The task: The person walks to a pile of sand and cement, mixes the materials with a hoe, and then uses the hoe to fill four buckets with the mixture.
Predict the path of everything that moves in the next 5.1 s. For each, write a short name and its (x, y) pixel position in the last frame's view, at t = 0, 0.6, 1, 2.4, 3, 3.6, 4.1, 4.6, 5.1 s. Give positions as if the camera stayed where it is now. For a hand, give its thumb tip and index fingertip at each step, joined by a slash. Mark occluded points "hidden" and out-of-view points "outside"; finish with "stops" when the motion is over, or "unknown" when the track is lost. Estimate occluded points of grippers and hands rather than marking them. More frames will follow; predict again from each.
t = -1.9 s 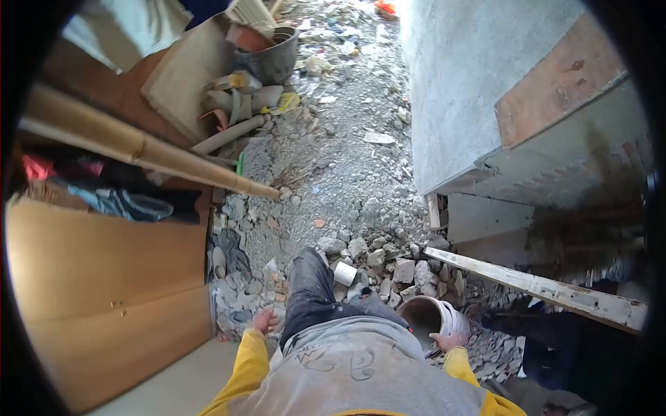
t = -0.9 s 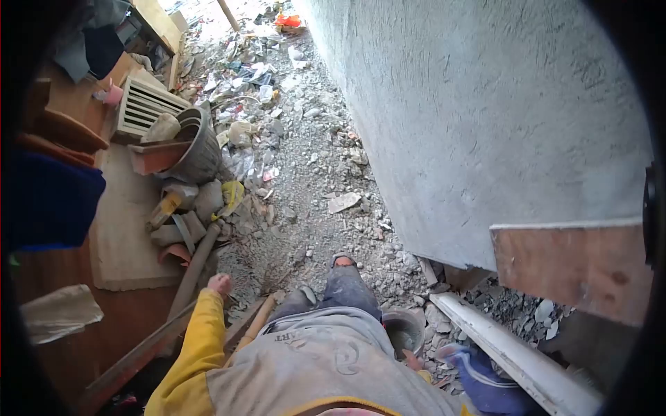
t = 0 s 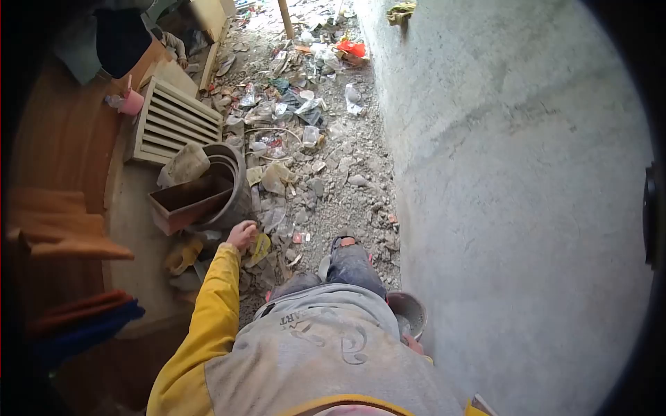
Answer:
gray cement-coated bucket: (406, 315) (398, 189) (364, 122) (284, 16) hidden hidden outside outside outside
left hand: (252, 226)/(256, 225) (248, 209)/(251, 212) (241, 135)/(241, 140) (227, 20)/(225, 28) (227, 4)/(226, 8) outside/(236, 0) outside outside outside
right hand: (401, 339)/(404, 337) (406, 195)/(408, 212) (368, 121)/(377, 137) (283, 10)/(296, 13) outside outside outside outside outside

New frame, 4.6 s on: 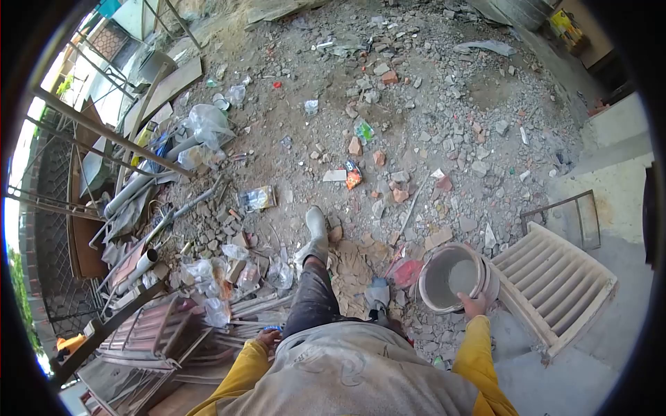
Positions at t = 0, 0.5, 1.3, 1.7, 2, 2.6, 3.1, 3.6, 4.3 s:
gray cement-coated bucket: (454, 278) (379, 182) (322, 20) (292, 10) (281, 3) outside outside outside (188, 9)
left hand: (278, 331)/(279, 329) (218, 120)/(222, 123) (213, 89)/(215, 94) (200, 35)/(202, 39) (201, 22)/(202, 30) (199, 10)/(198, 15) (183, 14)/(183, 17) (180, 19)/(182, 20) (158, 40)/(159, 42)
right hand: (461, 295)/(470, 292) (390, 190)/(400, 199) (327, 16)/(339, 18) (290, 9)/(298, 13) (279, 1)/(285, 5) outside outside outside (184, 10)/(189, 10)

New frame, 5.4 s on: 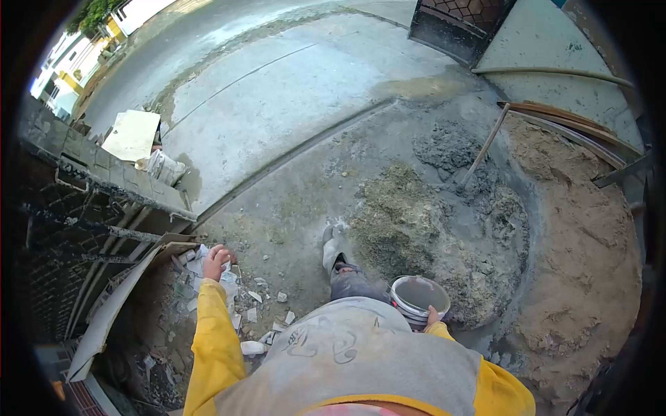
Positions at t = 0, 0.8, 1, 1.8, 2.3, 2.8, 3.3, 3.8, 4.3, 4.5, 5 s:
gray cement-coated bucket: (419, 300) (421, 173) (412, 176) (414, 134) (393, 127) (356, 135) (352, 134) (364, 120) (353, 161) (354, 170) (360, 168)
left hand: (224, 253)/(224, 249) (278, 109)/(276, 113) (317, 66)/(314, 70) (413, 72)/(414, 76) (418, 72)/(425, 82) (419, 75)/(424, 84) (418, 77)/(424, 85) (423, 79)/(428, 88) (414, 79)/(421, 86) stops
right hand: (429, 305)/(423, 313) (430, 157)/(422, 176) (422, 155)/(411, 174) (419, 120)/(409, 127) (394, 115)/(388, 118) (361, 123)/(350, 122) (368, 115)/(369, 116) (358, 114)/(360, 116) (360, 151)/(359, 152) (356, 162)/(355, 164) (353, 118)/(347, 117)

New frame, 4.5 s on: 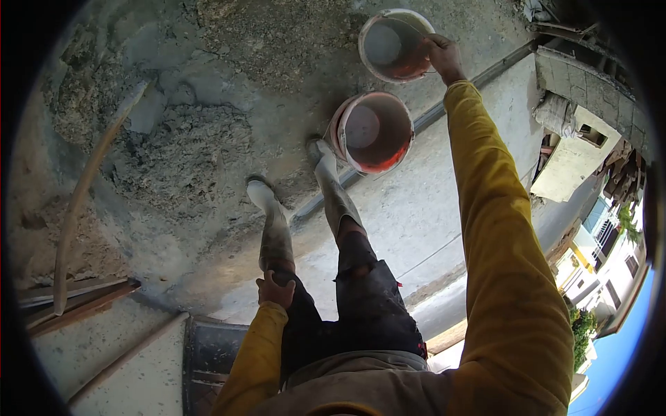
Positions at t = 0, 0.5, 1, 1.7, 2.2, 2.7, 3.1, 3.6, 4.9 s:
gray cement-coated bucket: (396, 46) (373, 58) stops
red cement-stained bucket: (375, 132) (375, 132) (403, 137) (456, 69) (446, 48) stops
red cement-stained bucket: hidden hidden (372, 121) (372, 121) (377, 122) (357, 134) (364, 137) (376, 140) (293, 107)
left hand: (292, 283)/(270, 272) (290, 280)/(268, 269) (285, 280)/(264, 267) (288, 278)/(267, 267) (288, 278)/(267, 268) (283, 280)/(264, 271) stops
right hand: (421, 42)/(417, 40) (403, 154)/(408, 158) (451, 143)/(445, 143) (472, 79)/(471, 80) (341, 157)/(351, 145) (397, 129)/(394, 150) (410, 138)/(408, 158) (409, 146)/(407, 168) (356, 166)/(362, 163)

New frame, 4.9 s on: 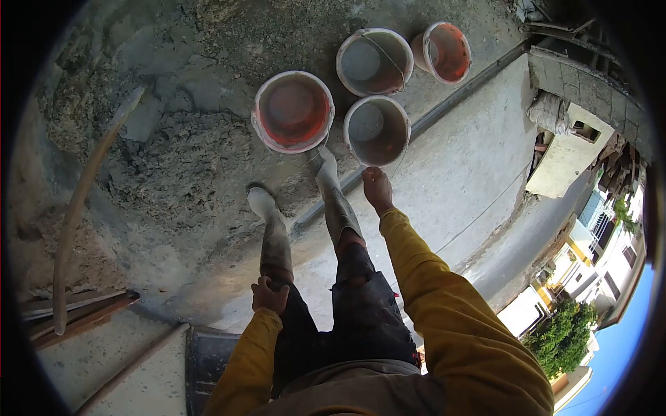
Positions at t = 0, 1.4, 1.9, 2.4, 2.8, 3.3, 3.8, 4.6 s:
gray cement-coated bucket: (375, 62) (373, 62) (385, 31) stops
red cement-stained bucket: (293, 111) (293, 111) (293, 111) (340, 97) (352, 108) stops
wooden-handled hoe: (84, 182) (84, 182) (84, 182) (84, 182) (84, 182) (123, 180) (203, 107) (183, 95)
left hand: (287, 288)/(267, 279) (290, 285)/(272, 278) (296, 281)/(278, 276) (295, 283)/(276, 277) (266, 308)/(250, 301) (58, 275)/(66, 239) (284, 217)/(280, 222) (255, 203)/(256, 195)
right hand: (360, 171)/(366, 168) (378, 86)/(369, 89) (367, 70)/(377, 73) (348, 127)/(351, 124) (360, 188)/(366, 186) (163, 190)/(178, 152) (140, 161)/(145, 153) (128, 172)/(128, 160)

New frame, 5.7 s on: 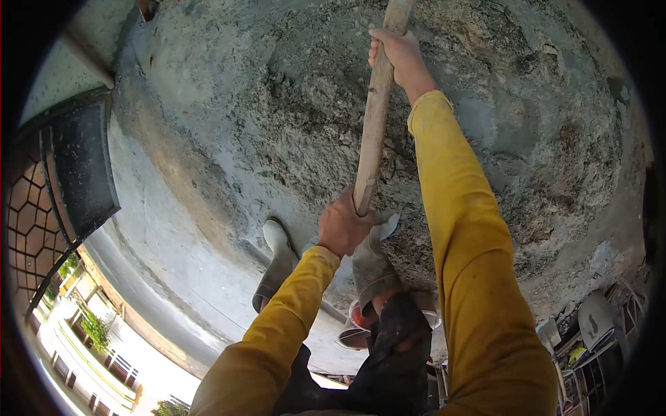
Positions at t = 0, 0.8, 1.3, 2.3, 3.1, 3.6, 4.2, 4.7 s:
wooden-handled hoe: (380, 88) (418, 229) (421, 231) (311, 80) (388, 168) (213, 113) (263, 134) (373, 197)
left hand: (371, 220)/(359, 210) (354, 397)/(352, 385) (363, 408)/(364, 392) (277, 216)/(273, 204) (304, 385)/(310, 364) (144, 215)/(152, 208) (144, 210)/(158, 188) outside/(447, 398)
right hand: (374, 37)/(381, 42) (392, 260)/(407, 249) (393, 252)/(419, 232) (232, 76)/(250, 75) (280, 242)/(319, 211) (134, 125)/(145, 122) (166, 134)/(182, 135) (277, 193)/(309, 183)

